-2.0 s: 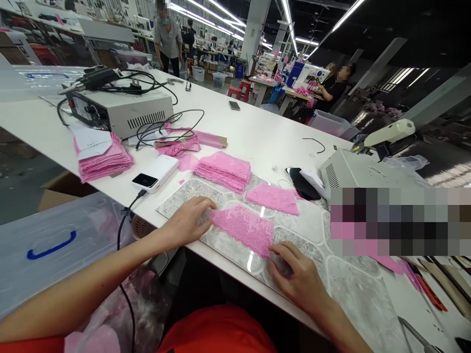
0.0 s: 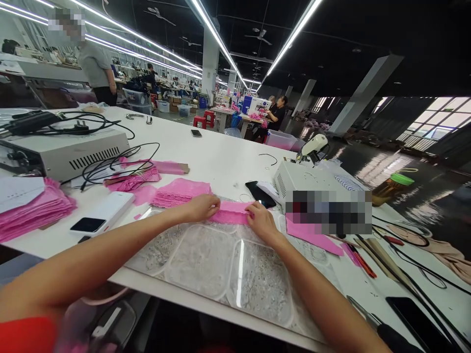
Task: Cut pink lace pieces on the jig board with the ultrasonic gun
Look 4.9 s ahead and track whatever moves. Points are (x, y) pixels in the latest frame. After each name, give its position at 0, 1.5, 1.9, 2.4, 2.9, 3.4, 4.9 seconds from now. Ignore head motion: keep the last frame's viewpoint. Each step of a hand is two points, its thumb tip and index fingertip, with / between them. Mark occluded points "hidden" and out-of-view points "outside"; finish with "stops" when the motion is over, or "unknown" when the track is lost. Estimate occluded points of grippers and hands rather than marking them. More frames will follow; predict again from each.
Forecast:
sheer pink lace piece: (231, 212) (204, 245) stops
sheer pink lace piece: hidden (235, 219) (235, 220) (235, 219) (250, 222) (288, 250) (286, 274)
left hand: (217, 207)/(216, 212) (211, 228)/(211, 229) (218, 226)/(213, 224) (225, 212)/(226, 213) (237, 218)/(235, 214) (251, 235)/(251, 233) (228, 300)/(232, 269)
right hand: (249, 215)/(242, 213) (241, 231)/(237, 233) (241, 227)/(239, 230) (241, 225)/(240, 226) (264, 209)/(263, 209) (313, 265)/(314, 275) unknown

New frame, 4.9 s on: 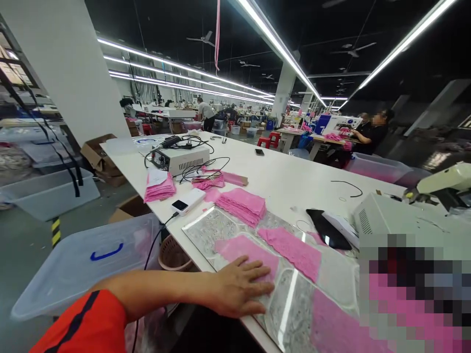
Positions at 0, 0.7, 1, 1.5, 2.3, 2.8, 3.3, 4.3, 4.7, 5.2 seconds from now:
plain pink fabric piece: (425, 316) (425, 316) (410, 297) (409, 295) (405, 295) (414, 298) (370, 339) (366, 343) (371, 348) outside

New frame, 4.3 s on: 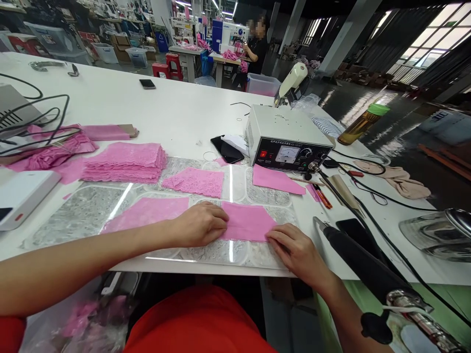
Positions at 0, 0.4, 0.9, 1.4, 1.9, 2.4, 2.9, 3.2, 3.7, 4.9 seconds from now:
plain pink fabric piece: (247, 222) (250, 221) (256, 222) (247, 214) (250, 219) (251, 220) (251, 220) (252, 220) (252, 223) (252, 237)
left hand: (225, 229)/(225, 235) (227, 232)/(223, 236) (238, 232)/(234, 233) (263, 232)/(259, 236) (260, 231)/(259, 238) (260, 227)/(255, 236) (260, 227)/(256, 235) (262, 226)/(260, 234) (271, 230)/(266, 237) (267, 221)/(269, 227)
right hand: (272, 239)/(264, 238) (274, 237)/(267, 237) (275, 237)/(270, 240) (278, 236)/(273, 239) (278, 240)/(272, 237) (282, 234)/(272, 232) (283, 234)/(276, 234) (284, 232)/(278, 232) (283, 231)/(275, 230) (282, 231)/(281, 219)

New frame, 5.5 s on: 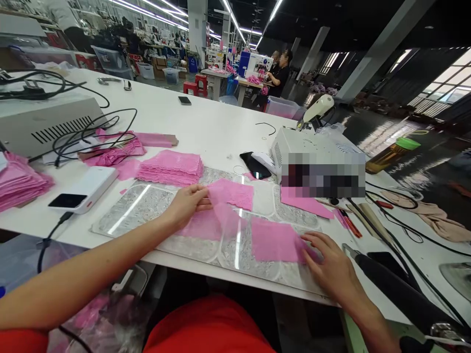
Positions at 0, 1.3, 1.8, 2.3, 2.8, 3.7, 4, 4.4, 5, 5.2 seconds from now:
plain pink fabric piece: (219, 208) (198, 222) (208, 224) (206, 223) (195, 224) (194, 223) (192, 217) stops
left hand: (210, 191)/(206, 192) (169, 221)/(169, 223) (181, 221)/(181, 227) (178, 222)/(202, 219) (167, 218)/(169, 230) (160, 235)/(178, 223) (161, 233)/(177, 219) (159, 233)/(174, 217) (164, 240)/(178, 219) (163, 239)/(178, 220)
right hand: (303, 246)/(299, 236) (222, 230)/(217, 234) (226, 214)/(227, 219) (226, 208)/(223, 207) (222, 229)/(217, 233) (222, 229)/(214, 223) (224, 224)/(216, 217) (228, 222)/(214, 210) (227, 221)/(213, 205) (226, 221)/(213, 204)

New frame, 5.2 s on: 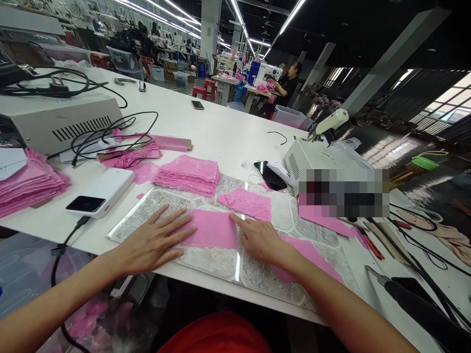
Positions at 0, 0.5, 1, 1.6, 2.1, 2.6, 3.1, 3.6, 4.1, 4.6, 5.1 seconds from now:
black ultrasonic gun: (422, 308) (422, 308) (422, 308) outside outside outside outside outside outside outside outside
left hand: (182, 250)/(199, 229) (179, 248)/(197, 230) (259, 265)/(278, 262) (288, 251)/(311, 262) (321, 275)/(339, 279) (316, 273)/(336, 280) (314, 270)/(332, 280) (315, 269)/(332, 281) (315, 270)/(333, 284) (315, 269)/(334, 284) (317, 271)/(337, 286)
right hand: (247, 233)/(231, 214) (250, 238)/(231, 221) (377, 298)/(374, 301) (451, 320)/outside outside outside outside outside outside outside outside

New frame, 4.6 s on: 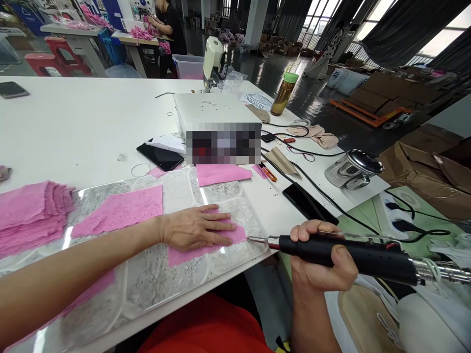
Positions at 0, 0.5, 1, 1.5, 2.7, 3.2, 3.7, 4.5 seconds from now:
black ultrasonic gun: (349, 256) (343, 256) (345, 259) (300, 258) (274, 264) (213, 291) (190, 289) (158, 307)
left hand: (213, 245)/(233, 244) (214, 246)/(234, 245) (212, 246)/(233, 244) (162, 251)/(189, 250) (165, 245)/(191, 244) (166, 247)/(188, 249) (168, 247)/(189, 247) (87, 303)/(117, 282)
right hand: (336, 248)/(321, 231) (328, 248)/(317, 234) (321, 246)/(314, 237) (306, 259)/(313, 252) (298, 261)/(285, 248) (230, 268)/(218, 250) (211, 269)/(198, 254) (189, 278)/(178, 262)

